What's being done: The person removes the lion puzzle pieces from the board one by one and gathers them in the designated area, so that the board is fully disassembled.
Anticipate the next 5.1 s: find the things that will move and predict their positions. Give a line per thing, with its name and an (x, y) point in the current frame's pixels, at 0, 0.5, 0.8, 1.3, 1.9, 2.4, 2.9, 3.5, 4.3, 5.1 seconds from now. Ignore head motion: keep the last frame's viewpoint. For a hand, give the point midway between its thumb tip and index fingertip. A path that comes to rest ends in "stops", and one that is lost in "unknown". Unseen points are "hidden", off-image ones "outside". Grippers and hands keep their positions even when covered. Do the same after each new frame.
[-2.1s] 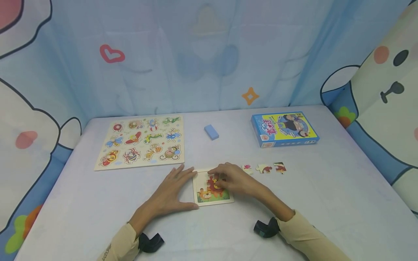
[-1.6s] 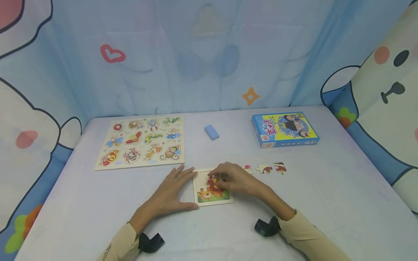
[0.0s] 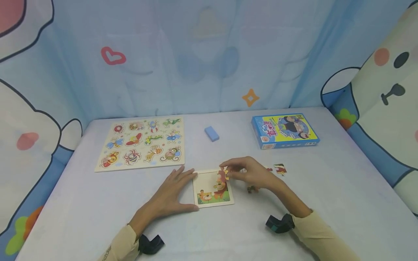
red-brown lion mane puzzle piece: (223, 175) (244, 176) (255, 178) (268, 179) (271, 186) stops
right hand: (235, 170) (254, 171) (264, 172) (277, 175) (280, 180) (280, 179) (280, 179) (269, 171) (235, 186) (234, 186)

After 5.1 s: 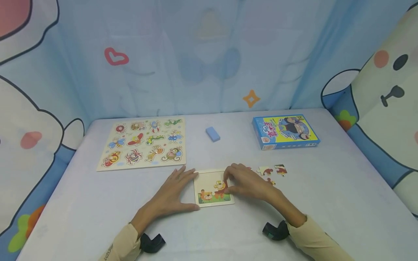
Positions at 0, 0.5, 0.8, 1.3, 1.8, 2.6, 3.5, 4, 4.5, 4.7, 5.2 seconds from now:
yellow lion face puzzle piece: (220, 185) (220, 185) (221, 185) (220, 185) (219, 185) (223, 175) (266, 166) (284, 177) (286, 183) stops
right hand: (235, 186) (235, 186) (236, 184) (233, 183) (232, 183) (237, 174) (279, 164) (295, 174) (297, 180) stops

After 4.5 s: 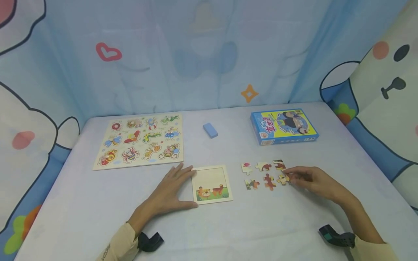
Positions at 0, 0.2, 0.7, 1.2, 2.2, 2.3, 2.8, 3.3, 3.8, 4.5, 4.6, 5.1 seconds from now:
right hand: (295, 175) (295, 175) (296, 173) (261, 168) (218, 187) stops

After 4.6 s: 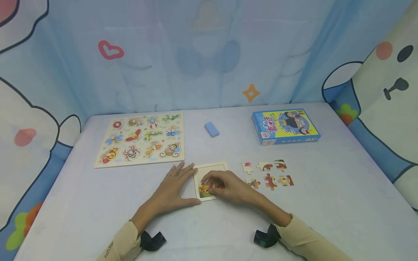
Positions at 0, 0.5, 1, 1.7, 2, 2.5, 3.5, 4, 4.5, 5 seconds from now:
orange and green corner puzzle piece: (205, 190) (205, 189) (208, 187) (233, 180) (247, 185) (259, 199) (259, 200) (258, 200) (257, 199) (258, 203)
right hand: (217, 185) (217, 185) (220, 182) (245, 175) (259, 179) (270, 192) (272, 196) (270, 195) (271, 193) (266, 187)

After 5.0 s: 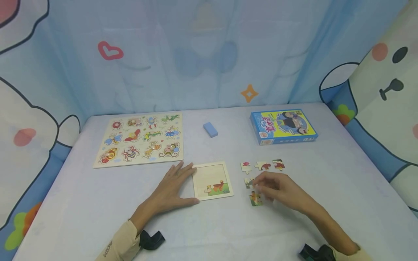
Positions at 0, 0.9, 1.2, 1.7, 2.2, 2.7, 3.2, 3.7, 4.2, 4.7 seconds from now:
right hand: (264, 186) (224, 181) (224, 183) stops

